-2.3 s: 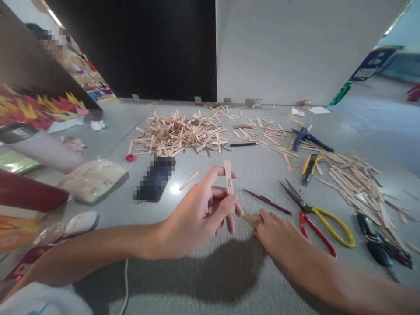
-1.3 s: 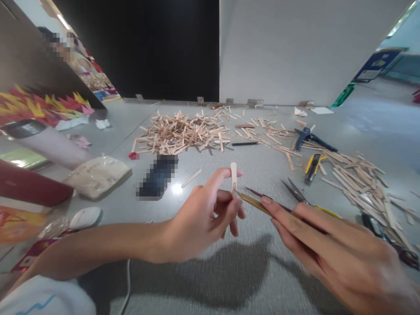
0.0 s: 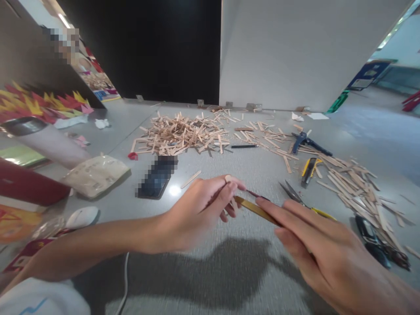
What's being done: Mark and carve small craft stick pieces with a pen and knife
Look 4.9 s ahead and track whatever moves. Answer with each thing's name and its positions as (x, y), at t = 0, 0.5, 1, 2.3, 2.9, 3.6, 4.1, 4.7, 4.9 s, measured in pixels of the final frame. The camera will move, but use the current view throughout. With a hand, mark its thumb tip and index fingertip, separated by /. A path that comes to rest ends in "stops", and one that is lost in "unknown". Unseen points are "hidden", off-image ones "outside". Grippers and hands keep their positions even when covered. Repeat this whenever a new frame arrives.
slotted wooden craft stick: (230, 185) (227, 185) (227, 184) (220, 170) (223, 172) (218, 160) (219, 165) stops
gold and black craft knife: (269, 217) (262, 214) (257, 211) (269, 208) (265, 199) (265, 189) (264, 203) stops
left hand: (240, 182)/(247, 195) (235, 171)/(245, 182) (234, 167)/(245, 181) (211, 171)/(238, 168) (222, 175)/(242, 176) (211, 148)/(225, 144) (218, 153)/(236, 145) (218, 155)/(234, 146) (221, 159)/(236, 154)
right hand: (278, 223)/(253, 203) (255, 210)/(259, 233) (252, 205)/(253, 225) (269, 200)/(266, 214) (257, 199)/(266, 207) (262, 196)/(256, 201) (256, 207)/(266, 230) (259, 206)/(261, 227) (259, 206)/(262, 230)

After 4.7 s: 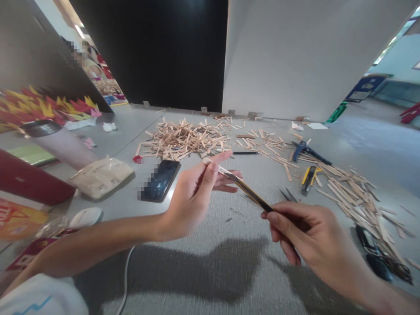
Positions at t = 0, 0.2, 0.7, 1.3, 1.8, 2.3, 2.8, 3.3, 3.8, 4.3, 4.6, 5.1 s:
slotted wooden craft stick: (223, 171) (223, 170) (224, 171) (226, 175) (225, 176) (243, 195) (247, 198) (250, 201) (252, 194) (253, 192) (252, 190) (247, 182)
gold and black craft knife: (266, 207) (266, 208) (266, 209) (268, 215) (270, 213) (264, 227) (277, 221) (275, 215) (272, 210) (268, 207) (267, 209) (271, 202)
left hand: (223, 161)/(237, 153) (226, 165)/(239, 161) (226, 168)/(240, 176) (228, 171)/(244, 180) (227, 172)/(244, 180) (249, 195)/(262, 187) (248, 200)/(242, 204) (237, 200)/(235, 223) (245, 191)/(239, 221) (247, 189)/(242, 221) (247, 189)/(242, 219) (241, 184)/(242, 209)
right hand: (261, 211)/(262, 233) (260, 211)/(263, 235) (261, 216)/(267, 241) (268, 218)/(271, 242) (262, 219)/(271, 252) (258, 223)/(250, 220) (268, 216)/(253, 216) (267, 213)/(263, 230) (261, 205)/(271, 231) (271, 205)/(255, 209) (258, 204)/(267, 228) (260, 198)/(269, 225)

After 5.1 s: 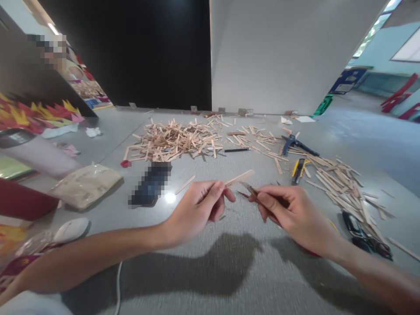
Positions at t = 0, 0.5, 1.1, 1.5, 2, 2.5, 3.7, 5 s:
slotted wooden craft stick: (236, 179) (242, 192) (241, 198) (241, 197) (243, 195) (241, 194) (242, 192) (250, 202)
gold and black craft knife: (260, 198) (266, 208) (261, 211) (265, 212) (264, 205) (256, 202) (256, 203) (268, 194)
left hand: (230, 182)/(233, 206) (231, 192)/(235, 217) (224, 206)/(230, 221) (226, 204)/(229, 221) (236, 192)/(230, 222) (235, 193)/(228, 222) (238, 196)/(234, 224) (237, 214)/(249, 214)
right hand: (249, 194)/(260, 220) (261, 205)/(250, 212) (264, 213)/(254, 219) (260, 211)/(245, 211) (252, 202)/(266, 228) (261, 204)/(246, 205) (261, 200)/(247, 205) (250, 195)/(260, 217)

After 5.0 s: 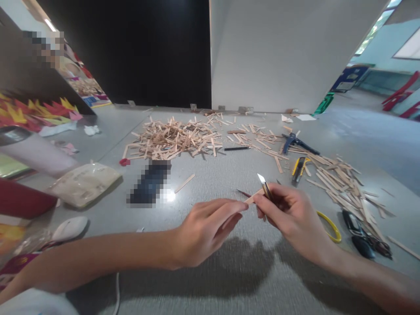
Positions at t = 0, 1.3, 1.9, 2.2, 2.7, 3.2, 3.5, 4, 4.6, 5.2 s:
slotted wooden craft stick: (250, 200) (246, 200) (237, 192) (238, 192) (237, 192) (237, 192) (237, 192) (236, 194) (235, 192) (227, 194)
gold and black craft knife: (268, 192) (265, 191) (254, 188) (253, 187) (253, 187) (253, 187) (253, 187) (250, 190) (255, 189) (253, 190)
left hand: (236, 213)/(248, 213) (244, 201)/(237, 210) (232, 189)/(225, 199) (232, 194)/(226, 200) (231, 197)/(229, 197) (230, 194)/(230, 198) (229, 195)/(228, 198) (232, 197)/(229, 201) (224, 194)/(225, 197) (239, 229)/(240, 232)
right hand: (250, 194)/(260, 215) (251, 190)/(258, 210) (241, 187)/(247, 199) (242, 185)/(247, 198) (242, 186)/(247, 198) (241, 187)/(247, 199) (242, 187)/(247, 200) (238, 190)/(244, 202) (244, 187)/(243, 186) (243, 188)/(243, 188)

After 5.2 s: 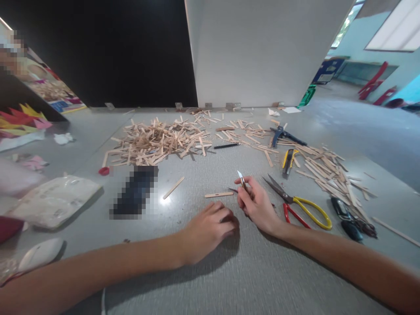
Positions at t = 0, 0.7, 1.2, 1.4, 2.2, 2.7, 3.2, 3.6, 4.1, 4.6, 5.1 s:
slotted wooden craft stick: (219, 194) (219, 194) (219, 194) (219, 194) (222, 194) (214, 193) (212, 193) (200, 191) stops
gold and black craft knife: (245, 186) (244, 186) (243, 186) (243, 186) (244, 188) (251, 177) (257, 160) stops
plain wooden craft stick: hidden hidden hidden hidden hidden hidden hidden hidden (297, 149) (236, 209) (216, 187)
left hand: (234, 228)/(235, 231) (223, 228)/(228, 233) (229, 248)/(236, 259) (228, 285)/(227, 302) (205, 197)/(207, 203) (199, 193)/(203, 197) (195, 191)/(201, 197) (188, 187)/(210, 169) (197, 185)/(217, 183) (232, 217)/(232, 232) (219, 195)/(223, 197)
right hand: (234, 186)/(235, 186) (232, 187)/(234, 187) (233, 187)/(233, 187) (232, 188)/(233, 187) (232, 187)/(233, 188) (242, 181)/(240, 168) (298, 160)/(299, 161) (292, 159)/(296, 154) (301, 145)/(296, 143) (237, 202)/(238, 198) (245, 187)/(245, 190)

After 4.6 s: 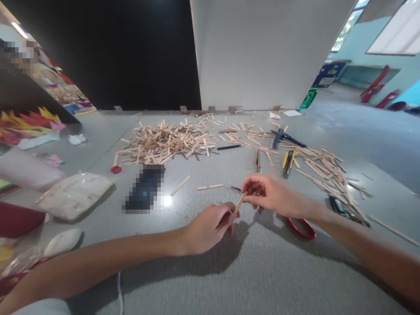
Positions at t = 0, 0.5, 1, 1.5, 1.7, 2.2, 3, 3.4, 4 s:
gold and black craft knife: (258, 160) (258, 160) (258, 159) (252, 174) (252, 174) (253, 174) (260, 178) stops
plain wooden craft stick: (239, 205) (220, 185) (221, 185) (222, 185) (222, 186) (225, 189) (241, 217) stops
left hand: (235, 212)/(235, 226) (223, 192)/(226, 194) (222, 193)/(226, 197) (223, 193)/(227, 196) (222, 193)/(227, 196) (223, 195)/(226, 202) (235, 219)/(235, 222) (233, 217)/(237, 218) (230, 216)/(238, 210)
right hand: (239, 198)/(241, 195) (247, 186)/(246, 189) (257, 174)/(253, 175) (254, 179)/(256, 184) (255, 181)/(252, 183) (255, 184)/(255, 187) (283, 163)/(275, 166) (276, 160)/(271, 161) (234, 152)/(229, 151)

